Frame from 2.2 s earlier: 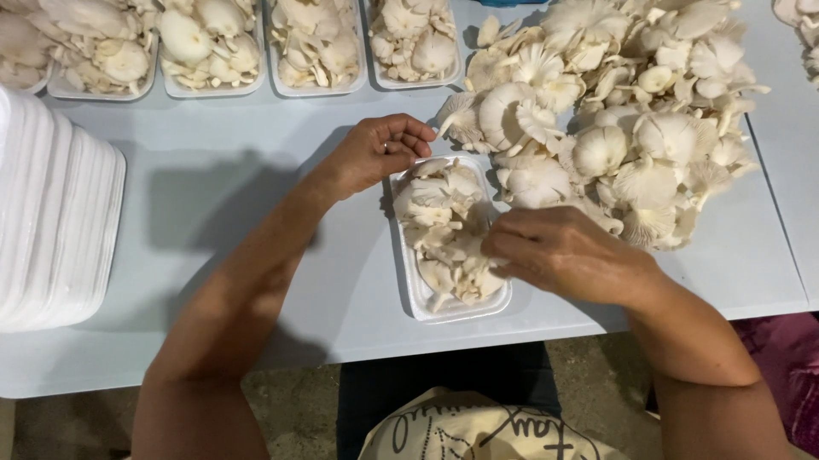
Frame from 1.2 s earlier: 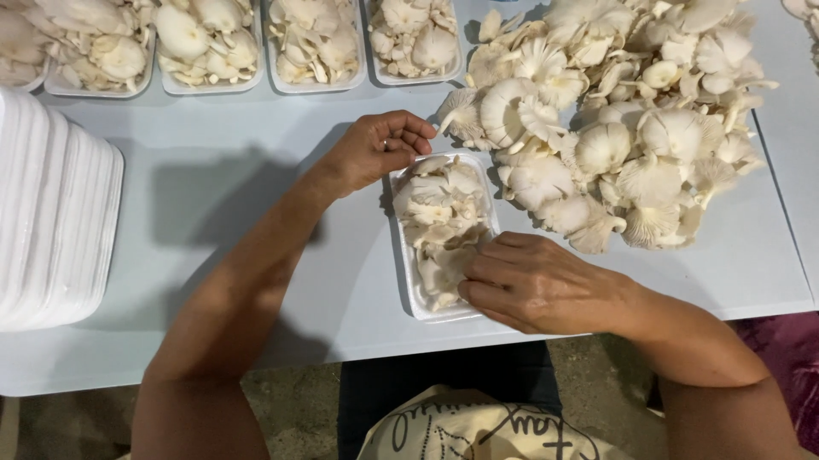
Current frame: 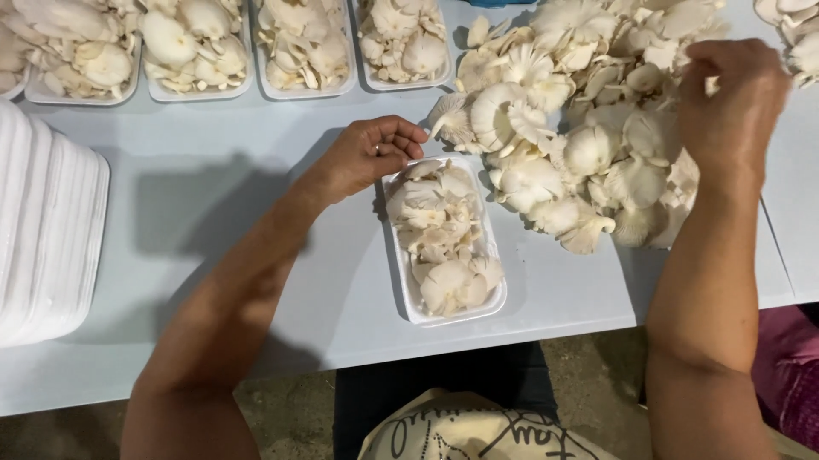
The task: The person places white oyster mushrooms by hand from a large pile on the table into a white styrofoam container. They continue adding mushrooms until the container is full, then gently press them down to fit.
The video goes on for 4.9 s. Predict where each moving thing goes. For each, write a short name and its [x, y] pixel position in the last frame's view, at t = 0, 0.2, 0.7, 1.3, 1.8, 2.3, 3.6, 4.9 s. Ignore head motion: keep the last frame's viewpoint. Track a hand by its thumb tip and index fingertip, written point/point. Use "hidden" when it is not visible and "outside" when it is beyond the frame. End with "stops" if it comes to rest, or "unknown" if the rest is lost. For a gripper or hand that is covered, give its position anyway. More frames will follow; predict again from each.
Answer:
small round oyster mushroom: [645, 79] [644, 76] [531, 188] [465, 250] [471, 245] stops
right hand: [707, 60]/[686, 48] [658, 82]/[645, 55] [542, 199]/[529, 185] [467, 252]/[450, 241] [526, 190]/[517, 176] [661, 90]/[640, 99] [515, 201]/[507, 201] [535, 185]/[529, 186]

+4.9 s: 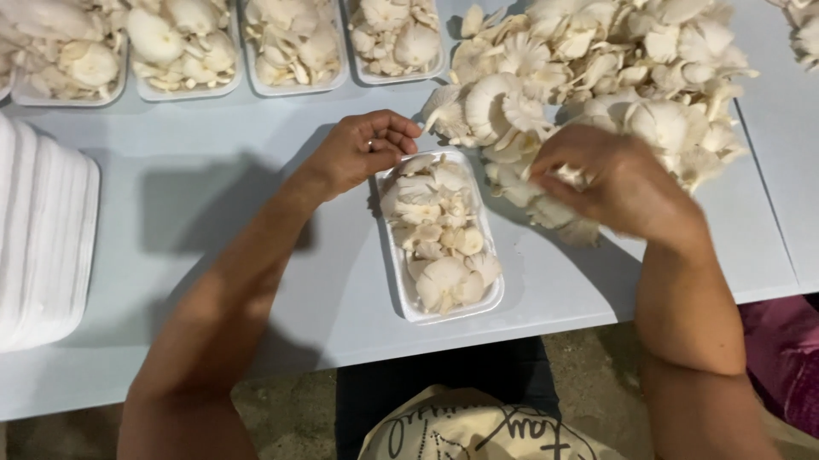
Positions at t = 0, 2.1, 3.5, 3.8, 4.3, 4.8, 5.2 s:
broad white oyster mushroom: hidden hidden [468, 241] [462, 235] [469, 239] [426, 234] [425, 234]

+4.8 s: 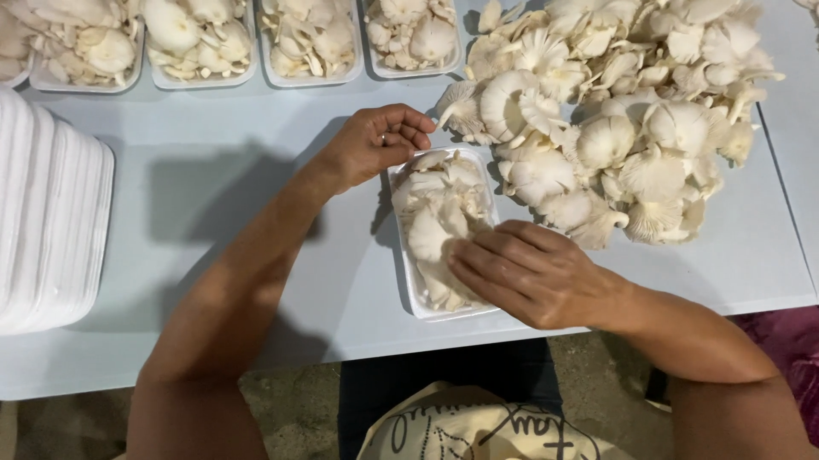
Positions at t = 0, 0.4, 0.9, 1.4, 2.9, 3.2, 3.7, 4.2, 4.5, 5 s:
broad white oyster mushroom: [438, 233] [438, 232] [454, 246] [456, 244] [443, 252] [443, 246] [451, 248] stops
flat white oyster mushroom: [543, 112] [543, 112] [543, 112] [543, 112] [543, 112] [543, 112] [543, 112] [571, 102] [612, 115] [605, 135]
right hand: [465, 272]/[455, 268] [463, 275]/[448, 268] [473, 286]/[471, 283] [475, 286]/[477, 280] [456, 308]/[444, 270] [463, 317]/[450, 260] [576, 147]/[581, 112] [588, 108]/[578, 95] [635, 108]/[616, 103] [667, 91]/[641, 70]

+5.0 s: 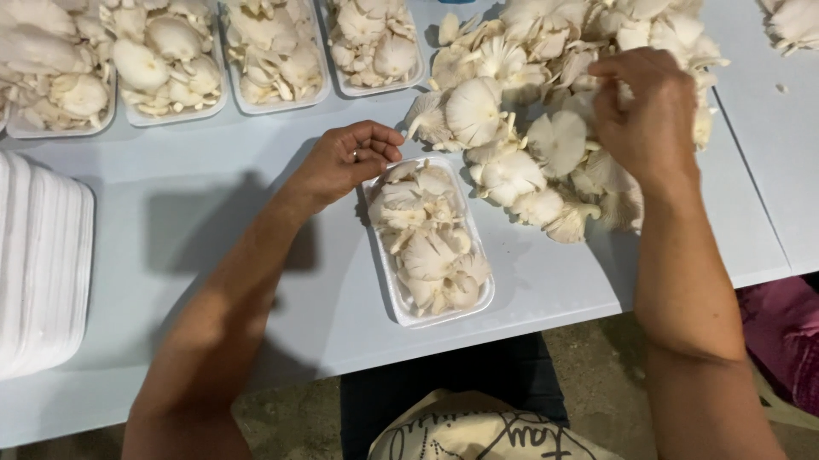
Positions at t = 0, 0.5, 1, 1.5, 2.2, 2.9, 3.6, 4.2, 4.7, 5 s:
fan-shaped oyster mushroom: [500, 60] [501, 54] [548, 24] [495, 185] [428, 238] [422, 239] [433, 231] [422, 227] [421, 241] hidden
ribbed white oyster mushroom: hidden hidden hidden hidden hidden hidden hidden hidden [597, 60] [536, 119]
left hand: [383, 166]/[401, 146] [383, 168]/[400, 147] [383, 166]/[400, 147] [369, 148]/[383, 135] [408, 226]/[416, 215] [427, 225]/[406, 195] [440, 242]/[431, 152] [434, 234]/[421, 153] [411, 210]/[412, 148] [416, 209]/[415, 150]
right hand: [613, 85]/[586, 69] [501, 68]/[511, 43] [567, 19]/[579, 31] [508, 181]/[497, 150] [465, 245]/[457, 228] [462, 246]/[438, 225] [553, 117]/[538, 109] [585, 60]/[580, 33] [593, 48]/[577, 49] [434, 245]/[436, 256]

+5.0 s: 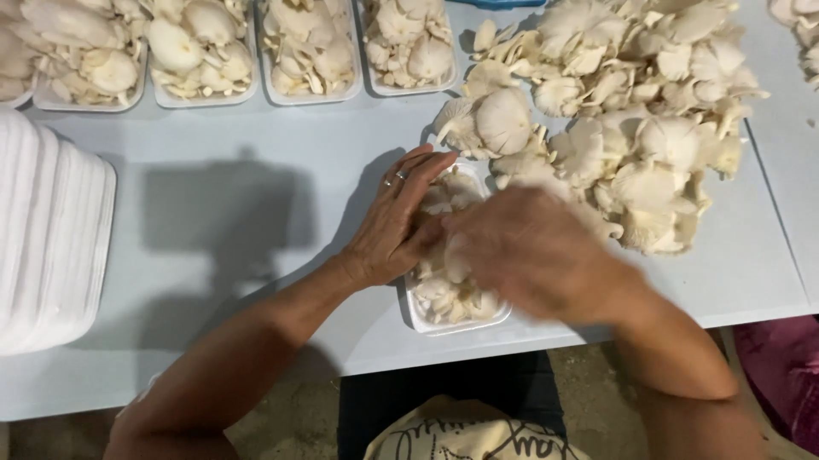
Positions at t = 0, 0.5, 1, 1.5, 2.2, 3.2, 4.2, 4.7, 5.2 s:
white styrofoam tray: [452, 249] [452, 249] [452, 249] [452, 249] [452, 249] [452, 249] [451, 250] [440, 232] [435, 230]
ribbed white oyster mushroom: [582, 126] [432, 248] [436, 247] [442, 244] stops
small white oyster mushroom: hidden hidden hidden hidden [608, 82] [451, 235] [499, 244] [488, 215] [471, 197]
left hand: [448, 218]/[451, 159] [421, 198]/[429, 144] [408, 183]/[435, 151] [417, 186]/[440, 164] [379, 149]/[419, 137] [373, 145]/[413, 134] [395, 176]/[423, 146] [385, 163]/[406, 130] [381, 160]/[400, 129]
right hand: [469, 258]/[467, 269] [468, 269]/[458, 247] [483, 265]/[460, 256] [583, 147]/[575, 145] [616, 84]/[608, 70] [458, 238]/[451, 221] [509, 244]/[504, 230] [494, 211]/[486, 202] [478, 202]/[471, 195]

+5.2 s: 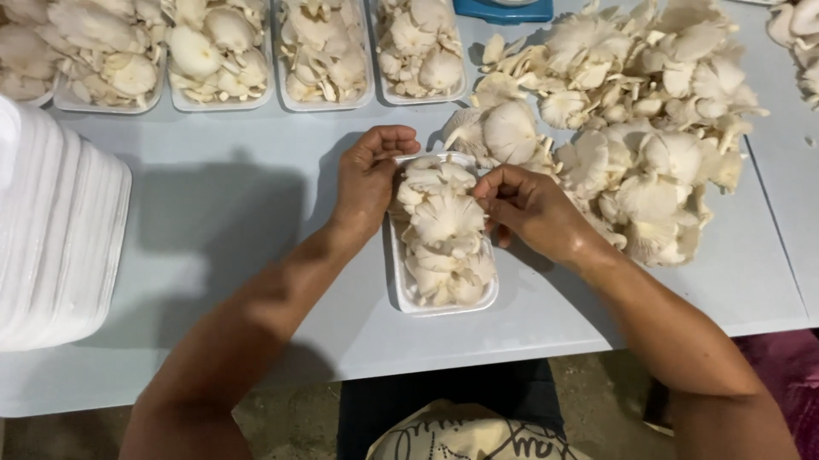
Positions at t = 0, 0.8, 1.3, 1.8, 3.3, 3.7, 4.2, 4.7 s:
small thin-stemmed oyster mushroom: hidden hidden hidden hidden [629, 101] [499, 250] [477, 253] [476, 256]
right hand: [485, 206]/[478, 199] [497, 256]/[495, 236] [472, 257]/[490, 245] [756, 96]/[744, 88] [640, 100]/[644, 93] [506, 249]/[491, 231] [483, 256]/[478, 246] [483, 258]/[481, 251]

